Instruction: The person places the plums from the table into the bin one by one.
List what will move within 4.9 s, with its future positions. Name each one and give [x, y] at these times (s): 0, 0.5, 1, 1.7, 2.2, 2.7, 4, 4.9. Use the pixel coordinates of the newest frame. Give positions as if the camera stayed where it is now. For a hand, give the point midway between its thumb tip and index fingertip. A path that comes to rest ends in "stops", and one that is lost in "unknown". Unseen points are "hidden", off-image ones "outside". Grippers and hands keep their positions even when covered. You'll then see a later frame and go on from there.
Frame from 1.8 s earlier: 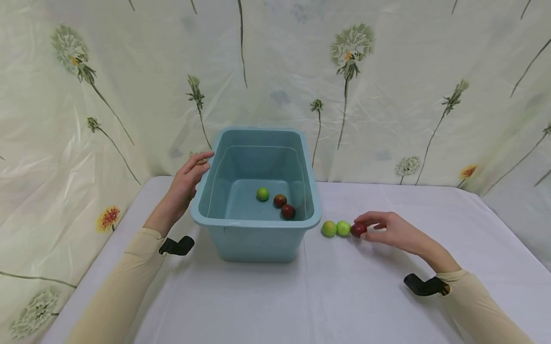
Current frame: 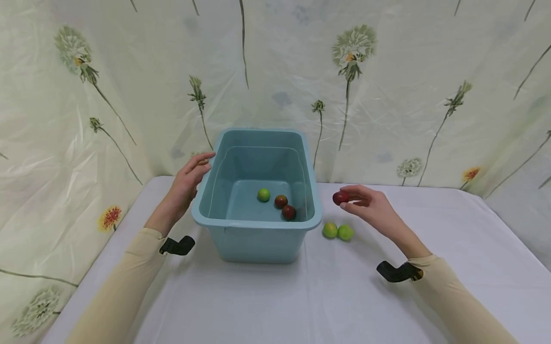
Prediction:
dark red plum: [340, 198] [338, 184] [335, 171] [324, 150] [307, 144] [286, 150] [268, 217] [268, 217]
right hand: [349, 197] [348, 183] [346, 171] [335, 151] [319, 144] [299, 150] [280, 171] [302, 162]

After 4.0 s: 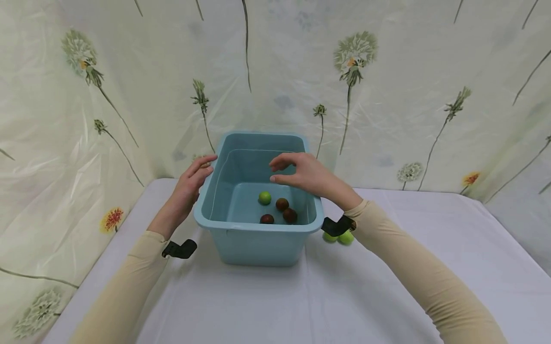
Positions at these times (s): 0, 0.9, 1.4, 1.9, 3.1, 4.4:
right hand: [282, 173] [303, 165] [327, 167] [342, 177] [354, 218] [353, 234]

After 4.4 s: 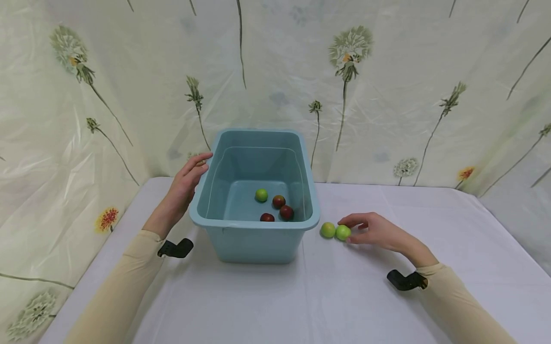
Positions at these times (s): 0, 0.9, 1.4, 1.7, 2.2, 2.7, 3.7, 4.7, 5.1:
green plum: [343, 232] [341, 217] [332, 209] [330, 205] [327, 199] [324, 192] [322, 156] [299, 148] [291, 146]
right hand: [350, 230] [348, 215] [341, 208] [338, 204] [337, 198] [332, 191] [332, 155] [310, 149] [301, 148]

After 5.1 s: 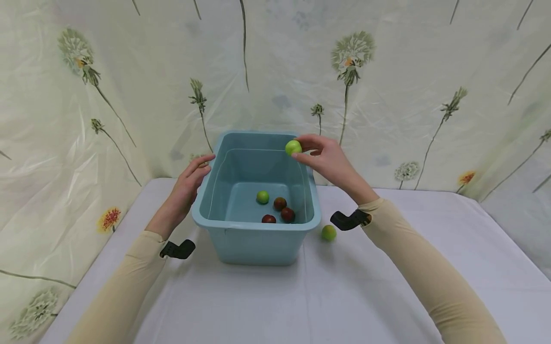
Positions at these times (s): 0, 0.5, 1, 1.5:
green plum: [294, 148] [276, 154] [268, 167] [266, 182]
right hand: [303, 150] [287, 156] [279, 169] [278, 171]

